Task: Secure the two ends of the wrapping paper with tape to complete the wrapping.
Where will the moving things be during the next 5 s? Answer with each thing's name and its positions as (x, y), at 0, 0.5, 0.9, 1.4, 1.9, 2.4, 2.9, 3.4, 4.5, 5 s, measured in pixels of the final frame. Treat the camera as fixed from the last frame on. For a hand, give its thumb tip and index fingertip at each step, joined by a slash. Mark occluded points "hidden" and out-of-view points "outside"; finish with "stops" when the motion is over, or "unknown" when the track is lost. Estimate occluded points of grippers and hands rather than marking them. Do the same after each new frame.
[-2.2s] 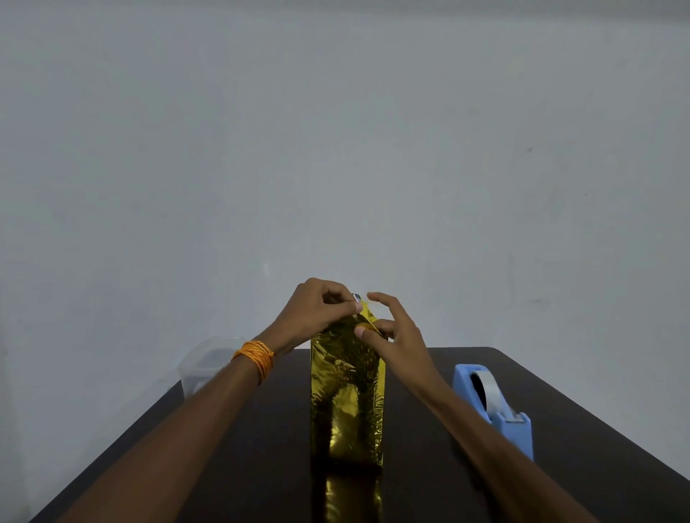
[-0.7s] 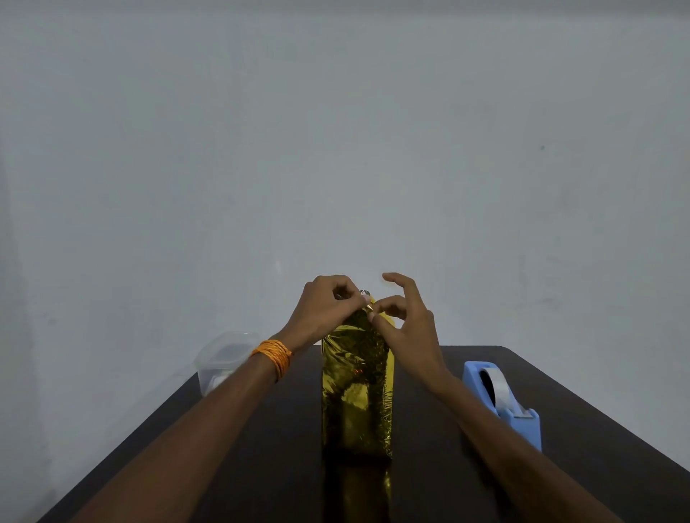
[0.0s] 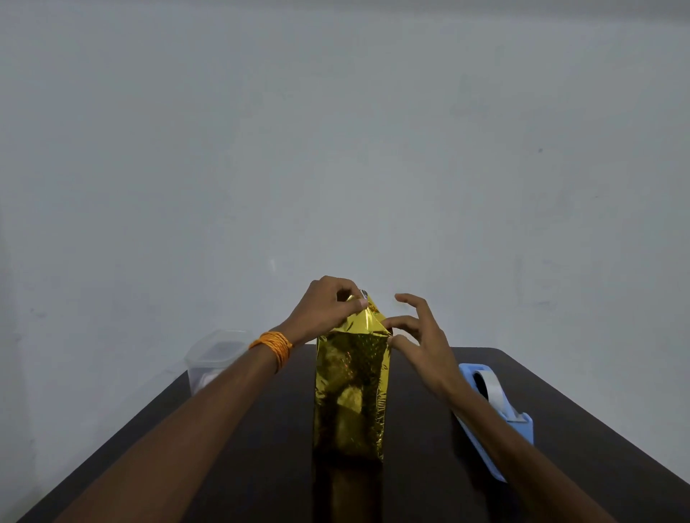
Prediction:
left hand: (366, 297)/(364, 302) (365, 318)/(360, 318) (361, 321)/(351, 310) (348, 298)/(345, 294) (342, 324)/(336, 300) (346, 302)/(345, 301) (356, 323)/(360, 323) stops
right hand: (389, 337)/(396, 298) (395, 338)/(398, 298) (371, 320)/(392, 289) (364, 330)/(386, 296) (363, 331)/(382, 299) (364, 335)/(380, 301) (365, 332)/(382, 299) (409, 295)/(409, 298) (368, 324)/(344, 293) (374, 314)/(382, 291)

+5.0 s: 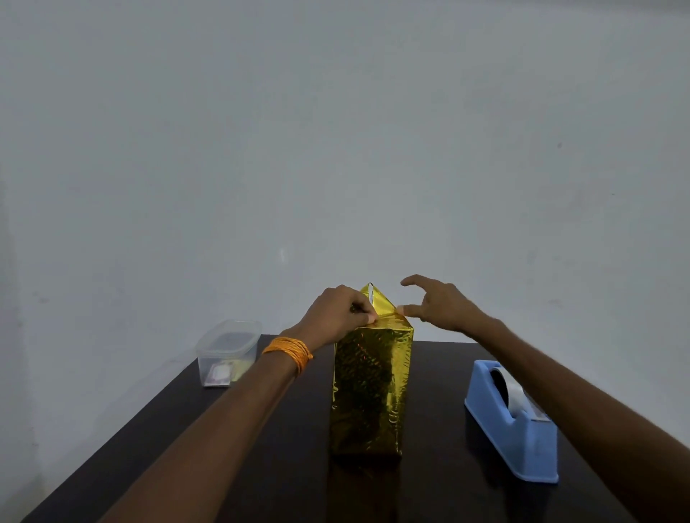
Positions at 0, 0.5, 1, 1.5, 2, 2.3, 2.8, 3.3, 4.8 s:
gold foil-wrapped box: (371, 385) (372, 384) (376, 384) (385, 386) (385, 386) (385, 386) (385, 386) (385, 386) (373, 382)
piece of clear tape: hidden hidden hidden hidden hidden hidden hidden (484, 384) (373, 320)
left hand: (374, 315)/(376, 315) (373, 314)/(374, 314) (365, 288)/(374, 280) (503, 397)/(509, 399) (534, 437)/(510, 421) (533, 436)/(508, 422) (533, 437)/(509, 417) (485, 361)/(474, 369) (359, 311)/(348, 307)
right hand: (394, 307)/(401, 284) (390, 316)/(392, 313) (482, 345)/(482, 342) (536, 400)/(552, 422) (524, 390)/(528, 407) (541, 405)/(546, 423) (548, 457)/(571, 482) (514, 376)/(484, 386) (385, 317)/(390, 311)

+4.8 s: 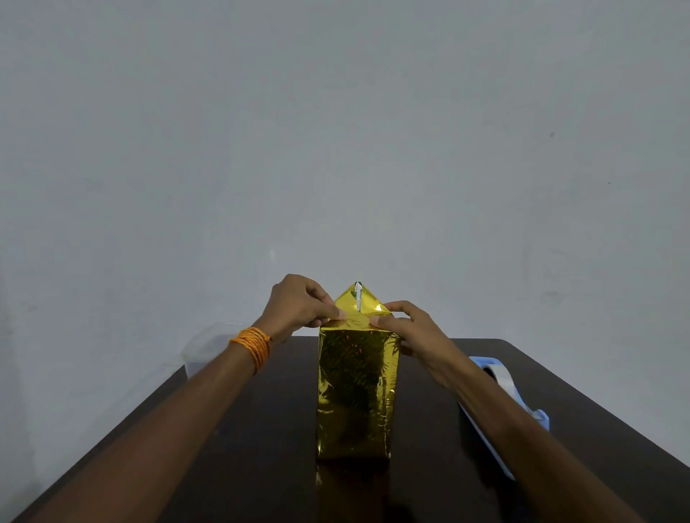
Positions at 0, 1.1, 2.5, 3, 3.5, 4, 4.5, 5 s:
gold foil-wrapped box: (357, 386) (358, 387) (334, 382) (330, 382) (338, 383) stops
left hand: (343, 312)/(332, 308) (335, 308)/(339, 319) (314, 328)/(295, 301) (319, 330)/(308, 308) (323, 316)/(321, 324) (471, 394)/(472, 391) (527, 438)/(501, 416) (526, 437)/(499, 417)
right hand: (370, 318)/(377, 311) (374, 321)/(381, 314) (352, 353)/(367, 305) (356, 350)/(360, 310) (404, 345)/(405, 326) (526, 386)/(539, 406) (511, 400)/(529, 414) (513, 382)/(518, 391)

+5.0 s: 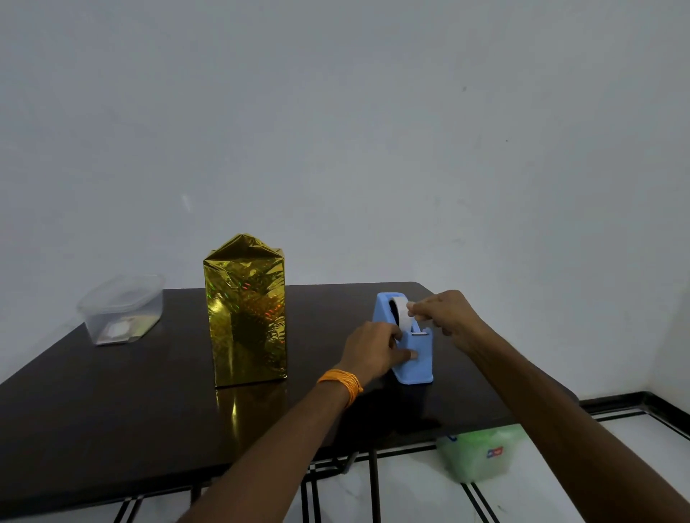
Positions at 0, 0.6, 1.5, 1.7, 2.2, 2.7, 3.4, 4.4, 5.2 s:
piece of clear tape: hidden (422, 341) hidden hidden hidden hidden hidden hidden (267, 221)
left hand: (416, 350)/(398, 338) (417, 350)/(400, 336) (232, 214)/(237, 206) (235, 252)/(234, 248) (225, 244)/(225, 253) (236, 245)/(226, 237) (226, 257)/(225, 236) (284, 283)/(258, 255) (284, 306)/(258, 253)
right hand: (408, 308)/(413, 314) (422, 345)/(431, 363) (278, 276)/(285, 228) (257, 252)/(266, 208) (257, 242)/(265, 211) (259, 245)/(269, 218) (261, 258)/(272, 224) (266, 256)/(275, 226) (268, 224)/(265, 211)

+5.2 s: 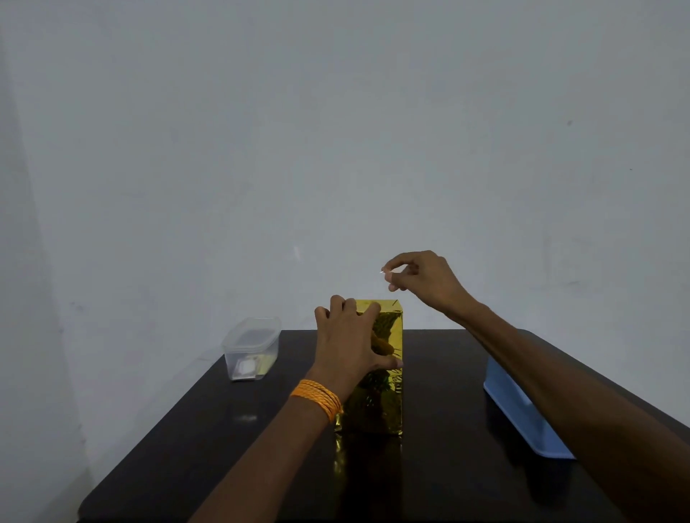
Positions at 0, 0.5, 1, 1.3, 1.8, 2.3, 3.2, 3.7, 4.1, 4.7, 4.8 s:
left hand: (403, 356)/(375, 303) (396, 371)/(374, 304) (395, 373)/(375, 303) (393, 374)/(376, 302) (393, 375)/(373, 301) (376, 305)/(354, 281) (357, 304)/(360, 288) (339, 293)/(348, 295) (345, 314)/(355, 316) (353, 351)/(352, 350) (357, 353)/(357, 360)
right hand: (386, 276)/(382, 264) (358, 287)/(352, 247) (356, 299)/(346, 263) (363, 305)/(349, 272) (372, 291)/(384, 287) (370, 303)/(373, 310) (370, 300)/(372, 314) (373, 301)/(374, 313) (398, 309)/(391, 310) (398, 348)/(392, 350) (400, 354)/(395, 361)

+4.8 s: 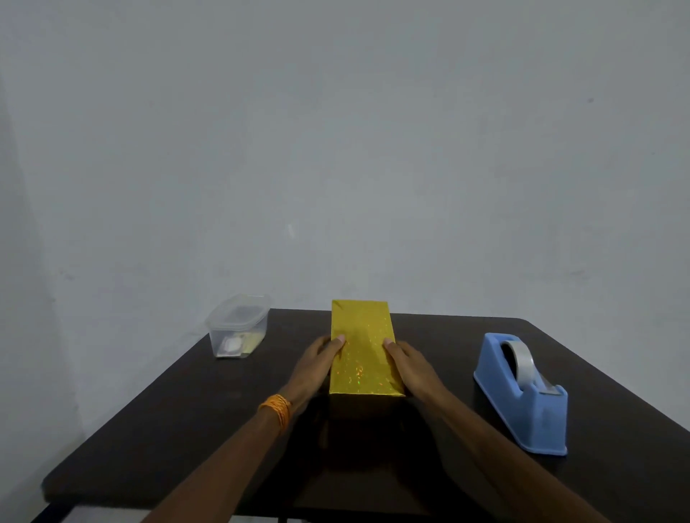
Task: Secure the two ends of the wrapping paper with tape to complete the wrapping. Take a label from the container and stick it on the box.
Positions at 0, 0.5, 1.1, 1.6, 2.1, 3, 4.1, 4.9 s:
gold foil-wrapped box: (364, 352) (377, 372) (376, 363) stops
clear plastic container: (238, 333) (238, 333) (238, 333) (236, 328) (225, 369) (213, 389) (221, 381) (224, 370)
clear plastic lid: (238, 312) (238, 312) (238, 312) (237, 304) (226, 337) (226, 339) (225, 347) (236, 339)
left hand: (343, 336)/(344, 342) (350, 336)/(354, 370) (205, 312)/(209, 314) (216, 313)/(217, 330) (192, 361)/(194, 370) (226, 391)/(204, 367) (243, 392)/(202, 366) (241, 390)/(202, 362)
right hand: (388, 338)/(383, 345) (400, 339)/(403, 359) (251, 311)/(263, 306) (251, 314)/(255, 309) (242, 355)/(256, 334) (179, 370)/(191, 363) (187, 344)/(203, 348) (215, 323)/(224, 310)

